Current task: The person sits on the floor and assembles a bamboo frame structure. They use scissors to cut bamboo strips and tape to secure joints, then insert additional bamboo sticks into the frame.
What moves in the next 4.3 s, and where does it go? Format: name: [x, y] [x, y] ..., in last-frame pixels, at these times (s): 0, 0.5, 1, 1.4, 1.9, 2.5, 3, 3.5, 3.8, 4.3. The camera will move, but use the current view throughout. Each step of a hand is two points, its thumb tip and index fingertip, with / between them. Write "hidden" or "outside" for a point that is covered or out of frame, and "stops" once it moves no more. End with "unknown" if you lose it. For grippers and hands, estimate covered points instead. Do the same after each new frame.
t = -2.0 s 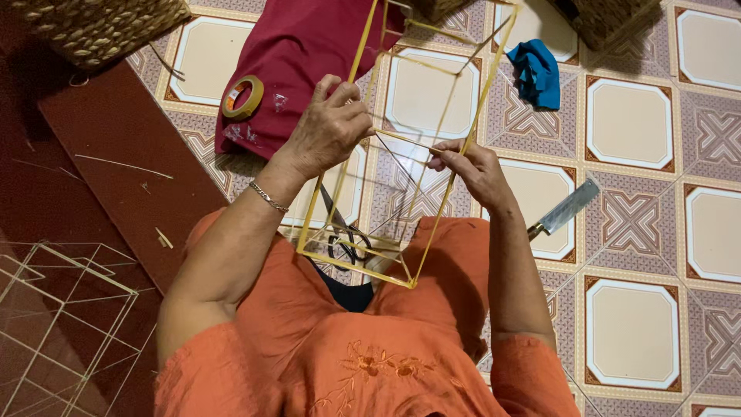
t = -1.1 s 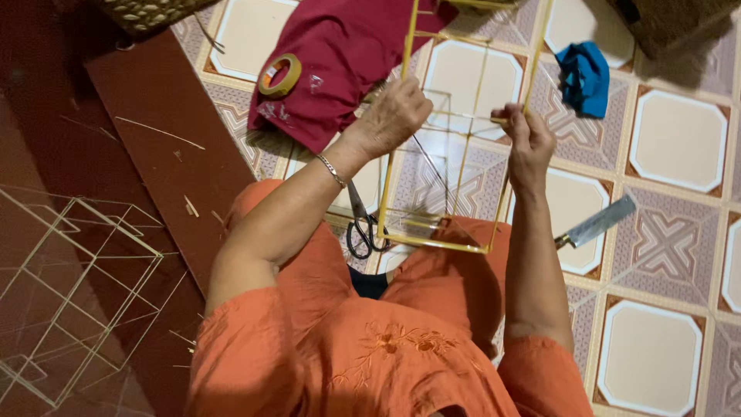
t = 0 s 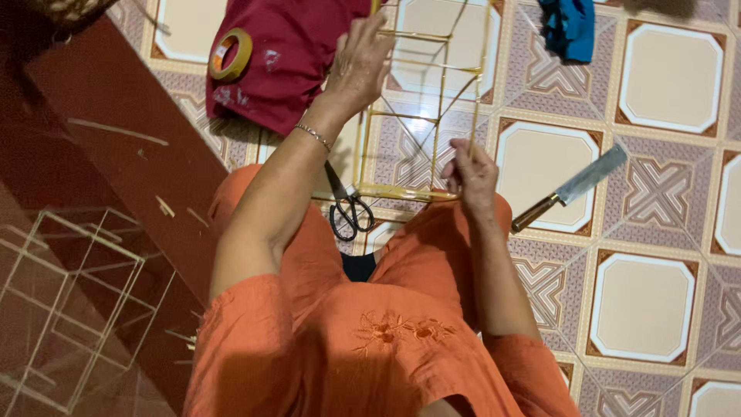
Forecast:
yellow-taped bamboo frame: [423, 81] [389, 89] [354, 119] [364, 124] [366, 148] [372, 142] [355, 122] [379, 107] [324, 133] [324, 133]
bundle of bamboo sticks: hidden hidden hidden hidden [239, 367] [220, 345] [185, 223] [228, 136] [238, 122] [274, 114]
right hand: [460, 148]/[451, 143] [482, 101]/[474, 99] [474, 136]/[483, 139] [483, 149]/[496, 160] [455, 145]/[447, 123] [442, 136]/[439, 108] [430, 136]/[429, 107] [434, 131]/[441, 110] [343, 177]/[339, 166] [287, 144]/[289, 143]

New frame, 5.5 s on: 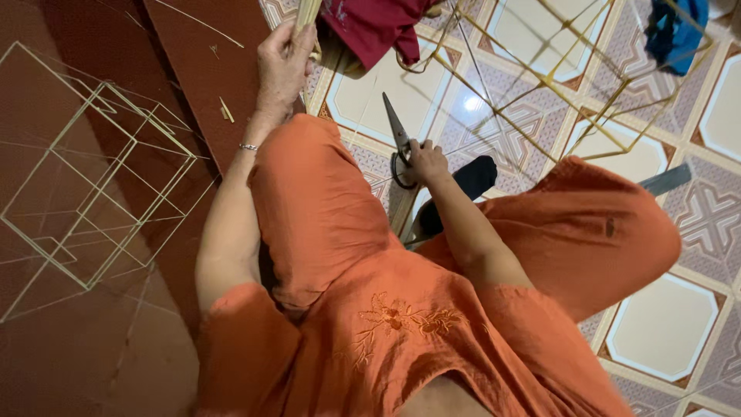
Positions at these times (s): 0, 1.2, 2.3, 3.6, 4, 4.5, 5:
bundle of bamboo sticks: [307, 17] [283, 48] [253, 80] [349, 27] [359, 18] [457, 32] [457, 32]
black-handled scissors: [401, 141] [336, 109] stops
long tan binding strip: [303, 133] [303, 133] [308, 144] [555, 91] [579, 110] [541, 146] [482, 171]
left hand: [311, 28]/[316, 22] [297, 82]/[291, 76] [272, 107]/[268, 103] [332, 55]/[339, 61] [337, 56]/[343, 63] [375, 64]/[379, 84] [430, 95]/[435, 95]
right hand: [410, 172]/[414, 143] [361, 100]/[358, 99] [318, 152]/[320, 153] [590, 95]/[582, 87] [587, 113]/[580, 101] [579, 156]/[574, 147] [502, 191]/[493, 202]

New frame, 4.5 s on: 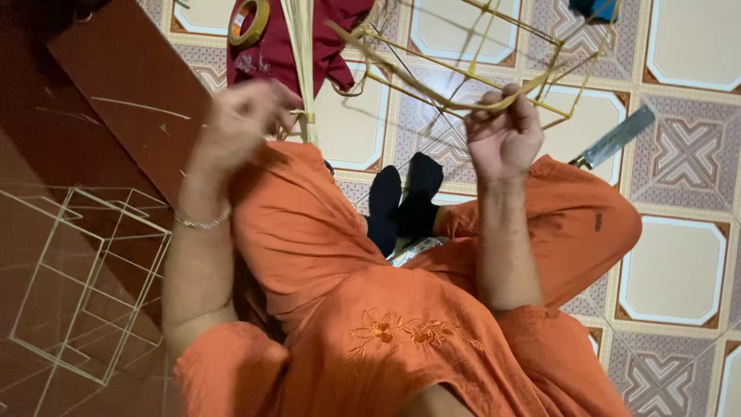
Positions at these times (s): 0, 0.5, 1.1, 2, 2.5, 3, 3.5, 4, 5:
yellow-taped bamboo frame: [480, 41] [480, 41] [480, 41] [485, 29] [500, 65] [491, 80] [473, 93] [466, 94] [489, 113]
long tan binding strip: [469, 107] [426, 153] [518, 180] [628, 113] [654, 164] [590, 200] [572, 182] [550, 211] [371, 175]
left hand: [272, 94]/[289, 108] [338, 101]/[346, 97] [341, 55]/[321, 40] [315, 7]/[322, 27] [321, 89]/[334, 114] [325, 95]/[339, 116] [319, 104]/[336, 115] [323, 111]/[338, 127] [339, 135]/[351, 125]
right hand: [523, 97]/[513, 91] [464, 159]/[461, 172] [529, 136]/[523, 135] [614, 102]/[597, 104] [624, 169]/[611, 168] [608, 173]/[594, 179] [575, 162]/[563, 168] [570, 173]/[557, 175] [399, 194]/[393, 189]

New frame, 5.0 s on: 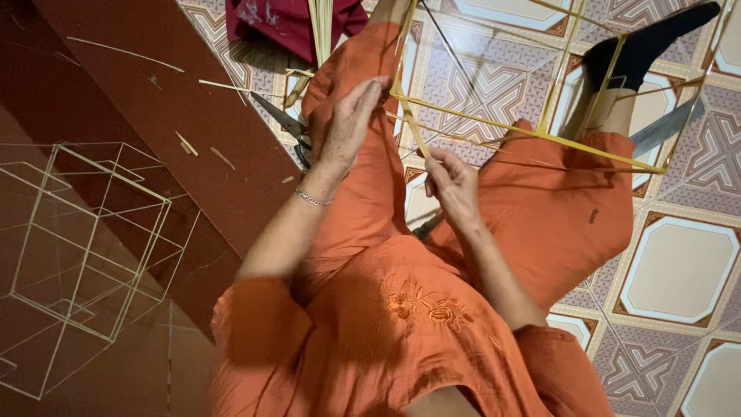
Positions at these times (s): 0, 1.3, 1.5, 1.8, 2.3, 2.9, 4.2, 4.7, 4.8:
yellow-taped bamboo frame: [550, 81] [549, 83] [553, 79] [567, 83] [555, 82] [563, 82] [560, 56] stops
long tan binding strip: [419, 139] [396, 147] [442, 100] [451, 54] [409, 141] [573, 59] [419, 137] stops
left hand: [375, 87]/[387, 77] [393, 104]/[405, 99] [400, 103]/[407, 94] [399, 107]/[413, 93] [401, 109]/[411, 89] [402, 103]/[415, 91] [322, 42]/[320, 45] [326, 34]/[322, 38] [321, 32]/[321, 39]
right hand: [429, 161]/[422, 154] [399, 170]/[396, 161] [451, 89]/[474, 97] [477, 28]/[504, 25] [399, 157]/[407, 139] [639, 37]/[571, 50] [408, 177]/[405, 184] stops

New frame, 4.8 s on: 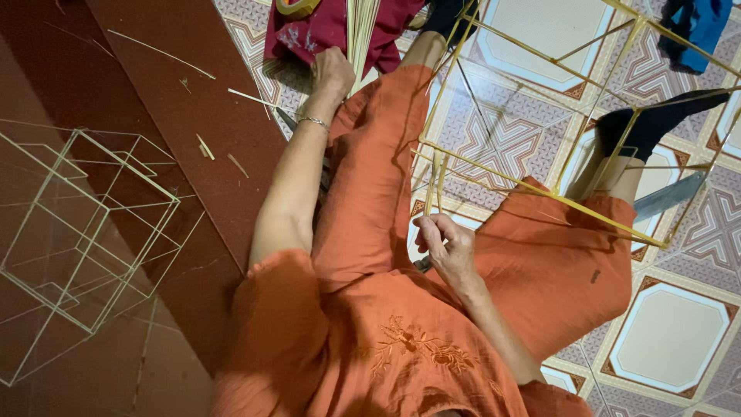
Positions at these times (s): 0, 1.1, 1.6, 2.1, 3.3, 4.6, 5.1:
long tan binding strip: [437, 183] [440, 185] [441, 187] [440, 189] [439, 186] [443, 180] [444, 167]
right hand: [423, 219]/[416, 224] [426, 222]/[420, 226] [429, 223]/[424, 226] [432, 218]/[437, 215] [429, 215]/[433, 213] [439, 212]/[442, 205] [422, 164]/[452, 122]

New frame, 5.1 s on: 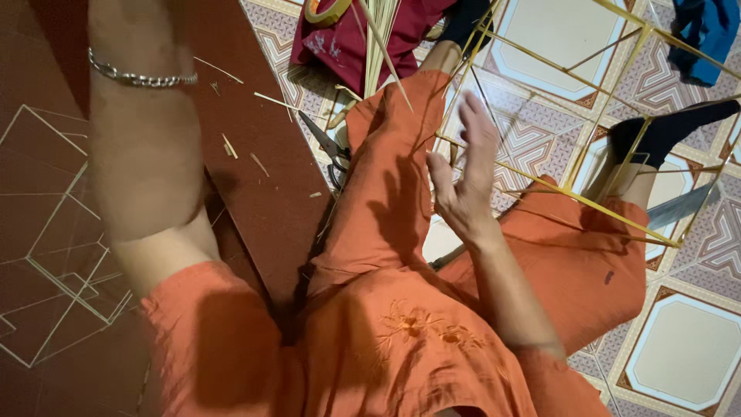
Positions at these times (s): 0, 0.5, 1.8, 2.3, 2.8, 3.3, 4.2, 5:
yellow-taped bamboo frame: [591, 122] [591, 122] [591, 122] [587, 137] [600, 139] [591, 143] stops
long tan binding strip: [453, 156] hidden [441, 179] [471, 200] [511, 90] [441, 164] [435, 167] [431, 166]
thin bamboo stick: hidden [449, 153] hidden [448, 132] [462, 121] [473, 114] [463, 109] [466, 107]
right hand: [431, 154]/[460, 111] [444, 167]/[433, 149] [427, 206]/[426, 199] [476, 229]/[468, 233] [615, 75]/[566, 73] [442, 175]/[440, 165] [427, 184]/[439, 168] [439, 160]/[438, 164]

